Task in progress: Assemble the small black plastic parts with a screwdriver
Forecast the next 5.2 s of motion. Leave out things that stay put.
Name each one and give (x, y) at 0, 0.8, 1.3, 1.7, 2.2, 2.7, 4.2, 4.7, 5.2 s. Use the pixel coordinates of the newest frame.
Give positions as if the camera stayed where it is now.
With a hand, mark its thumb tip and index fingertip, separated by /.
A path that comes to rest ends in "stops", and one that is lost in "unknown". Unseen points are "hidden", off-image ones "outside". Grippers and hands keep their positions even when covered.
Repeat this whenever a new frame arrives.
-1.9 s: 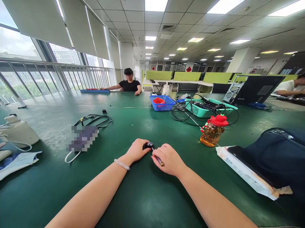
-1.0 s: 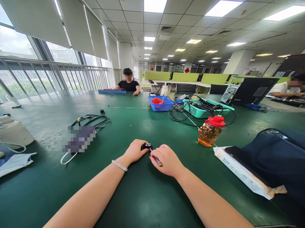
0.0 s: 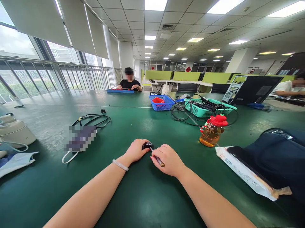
small metal screwdriver: (158, 159) (157, 160) (156, 160) (157, 159) (158, 155) (163, 149) (161, 147) (163, 146) (158, 151)
right hand: (153, 156)/(154, 159) (152, 157)/(154, 160) (152, 157)/(153, 161) (152, 156)/(153, 160) (153, 153)/(154, 157) (158, 146)/(159, 150) (157, 146)/(156, 151) (158, 146)/(157, 150) (154, 151)/(153, 155)

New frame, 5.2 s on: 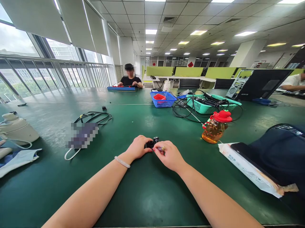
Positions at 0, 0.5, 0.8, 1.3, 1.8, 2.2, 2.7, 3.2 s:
small metal screwdriver: (160, 148) (158, 149) (161, 146) (165, 143) (172, 137) (166, 138) stops
left hand: (152, 150)/(153, 141) (152, 149)/(154, 142) (153, 150)/(153, 142) (153, 150)/(153, 142) (151, 142)/(152, 134) (145, 142)/(146, 140) (153, 148)/(153, 144) (154, 148)/(154, 136)
right hand: (155, 148)/(155, 151) (154, 149)/(153, 152) (156, 145)/(155, 149) (159, 142)/(158, 145) (168, 135)/(166, 137) (164, 141)/(162, 135) (166, 138)/(164, 138) (167, 138)/(164, 139)

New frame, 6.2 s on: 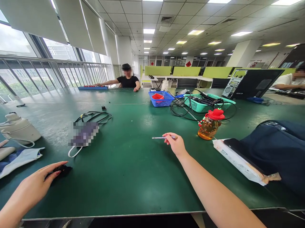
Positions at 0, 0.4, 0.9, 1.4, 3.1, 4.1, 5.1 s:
small metal screwdriver: (165, 137) (164, 138) (165, 138) (165, 138) (163, 138) (153, 151) (151, 153)
black plastic housing: (67, 169) (67, 169) (67, 169) (67, 168) (89, 157) (148, 138) (147, 139)
left hand: (58, 169)/(64, 163) (65, 168)/(68, 161) (56, 177)/(57, 169) (62, 169)/(68, 155) (96, 157)/(99, 151) (148, 140)/(150, 133) (147, 140)/(150, 134)
right hand: (165, 134)/(162, 137) (165, 134)/(162, 137) (164, 134)/(162, 137) (164, 134)/(162, 138) (163, 135)/(160, 138) (149, 150)/(149, 151) (149, 153)/(150, 154)

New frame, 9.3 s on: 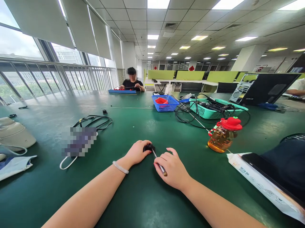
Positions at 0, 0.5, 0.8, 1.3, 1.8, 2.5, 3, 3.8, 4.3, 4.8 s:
small metal screwdriver: (160, 164) (165, 160) (159, 155) (153, 148) (164, 158) (160, 169) (159, 167) (156, 161) (154, 158) (158, 144)
left hand: (149, 151)/(152, 144) (147, 148)/(150, 133) (178, 191)/(182, 154) (176, 207)/(183, 166) (156, 158)/(157, 134) (150, 158)/(155, 142) (149, 153)/(152, 147) (183, 208)/(193, 186) (181, 206)/(192, 184) (179, 201)/(185, 170)
right hand: (157, 162)/(156, 165) (161, 157)/(160, 159) (147, 154)/(148, 153) (151, 161)/(152, 161) (158, 157)/(160, 160) (154, 168)/(157, 171) (153, 168)/(155, 169) unknown

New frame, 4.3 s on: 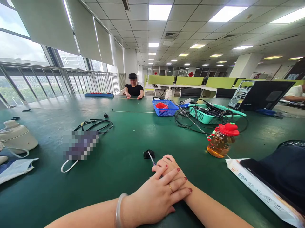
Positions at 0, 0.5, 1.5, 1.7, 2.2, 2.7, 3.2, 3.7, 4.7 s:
small metal screwdriver: (154, 163) (158, 148) (153, 148) (155, 149) (158, 151) (164, 153) (160, 167) (161, 167) (157, 168)
left hand: (180, 211)/(191, 189) (179, 206)/(185, 174) (182, 210)/(181, 160) (184, 215)/(182, 162) unknown
right hand: (155, 175)/(157, 176) (157, 158)/(153, 156) (149, 160)/(147, 156) unknown

